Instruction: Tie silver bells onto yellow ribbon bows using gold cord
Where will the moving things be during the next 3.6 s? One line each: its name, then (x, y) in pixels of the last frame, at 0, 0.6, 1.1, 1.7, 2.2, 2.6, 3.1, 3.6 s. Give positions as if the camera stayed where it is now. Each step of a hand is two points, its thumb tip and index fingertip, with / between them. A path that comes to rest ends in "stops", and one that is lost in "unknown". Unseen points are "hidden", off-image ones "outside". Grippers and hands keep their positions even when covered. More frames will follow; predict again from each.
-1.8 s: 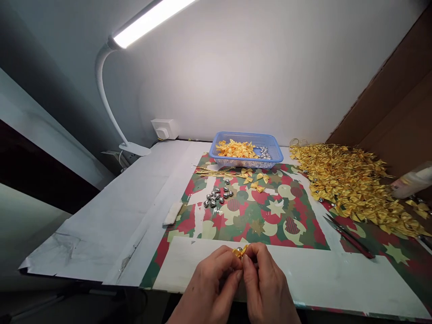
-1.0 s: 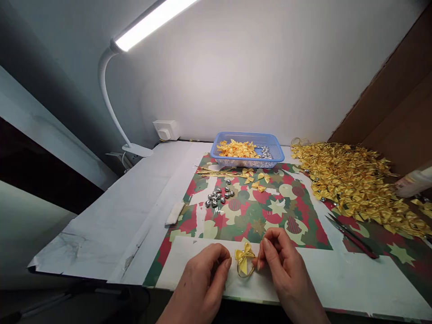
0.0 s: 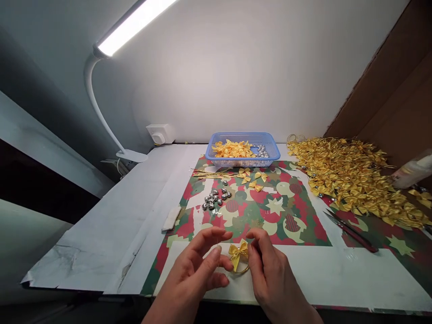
yellow ribbon bow with silver bell and gold loop: (238, 254) (237, 263) (241, 266) (238, 269) (240, 268) (245, 266) (244, 255) (237, 259)
thin pale gold cord: (228, 243) (235, 243) (227, 264) (235, 243) (242, 241) (251, 238) (252, 260) (243, 268)
left hand: (220, 243)/(224, 233) (224, 243)/(226, 251) (217, 257)/(205, 280) (228, 250)/(224, 249) (237, 246)/(235, 263) (247, 267)/(242, 278) (246, 255)/(236, 262) (238, 259)/(231, 268)
right hand: (254, 247)/(244, 242) (252, 244)/(244, 235) (255, 245)/(243, 240) (255, 247)/(242, 241) (256, 246)/(244, 240) (259, 246)/(246, 236) (263, 260)/(252, 246) (254, 273)/(240, 257)

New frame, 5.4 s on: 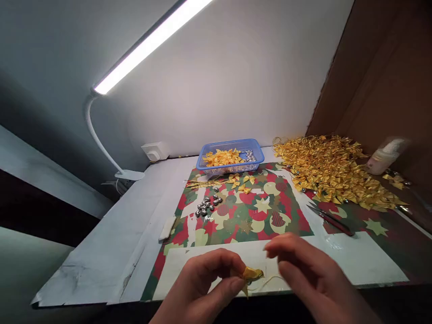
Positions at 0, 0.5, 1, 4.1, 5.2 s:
yellow ribbon bow with silver bell and gold loop: (251, 274) (246, 262) (243, 266) hidden (245, 247)
red-handled thread snips: (331, 220) (331, 220) (331, 220) (266, 254) (331, 225)
thin pale gold cord: (271, 280) hidden hidden hidden (297, 239)
left hand: (248, 274)/(247, 284) (239, 273)/(241, 248) (244, 263)/(250, 269) unknown
right hand: (282, 258)/(269, 255) (254, 260)/(252, 280) (249, 259)/(251, 286) (273, 261)/(263, 243) (329, 224)/(334, 218)

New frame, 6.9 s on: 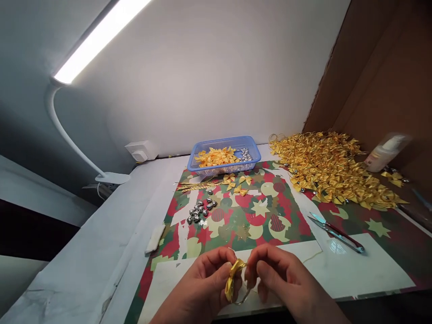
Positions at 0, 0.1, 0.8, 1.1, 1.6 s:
yellow ribbon bow with silver bell and gold loop: (235, 276) (234, 276) (233, 275) (233, 267) (228, 271)
left hand: (239, 261)/(238, 270) (238, 260)/(237, 270) (236, 265)/(233, 272) (234, 259)/(229, 267) (231, 259)/(226, 262)
right hand: (254, 260)/(247, 275) (251, 264)/(244, 279) (246, 263)/(245, 278) (261, 251)/(253, 239) (258, 252)/(244, 252)

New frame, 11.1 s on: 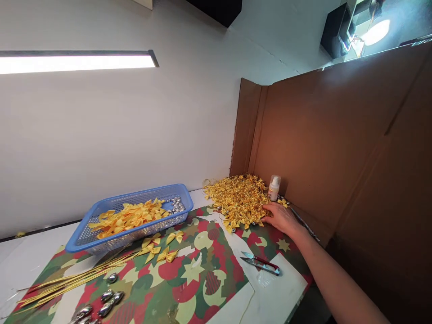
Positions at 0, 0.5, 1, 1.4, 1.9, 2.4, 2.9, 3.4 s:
thin pale gold cord: (248, 306) (248, 306) (248, 306) (248, 306) (248, 306) (248, 306) outside outside
right hand: (262, 215)/(262, 208) (275, 215)/(275, 213) (237, 297)/(231, 295) (264, 285)/(260, 289) (253, 290)/(261, 303) (261, 294)/(263, 307) (259, 288)/(263, 304) outside

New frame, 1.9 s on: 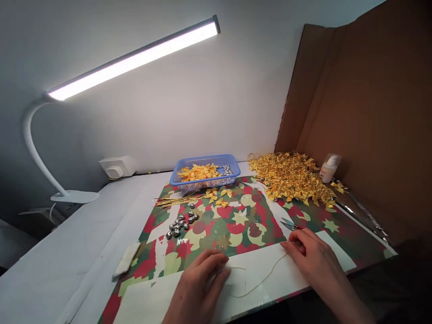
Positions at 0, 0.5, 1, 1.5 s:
thin pale gold cord: (257, 286) (257, 286) (260, 283) (237, 281)
left hand: (226, 268)/(231, 268) (223, 282)/(230, 280) (224, 270)/(224, 284) (216, 264)/(215, 258)
right hand: (285, 239)/(292, 250) (292, 245)/(292, 254) (291, 240)/(293, 252) (259, 262)/(253, 260)

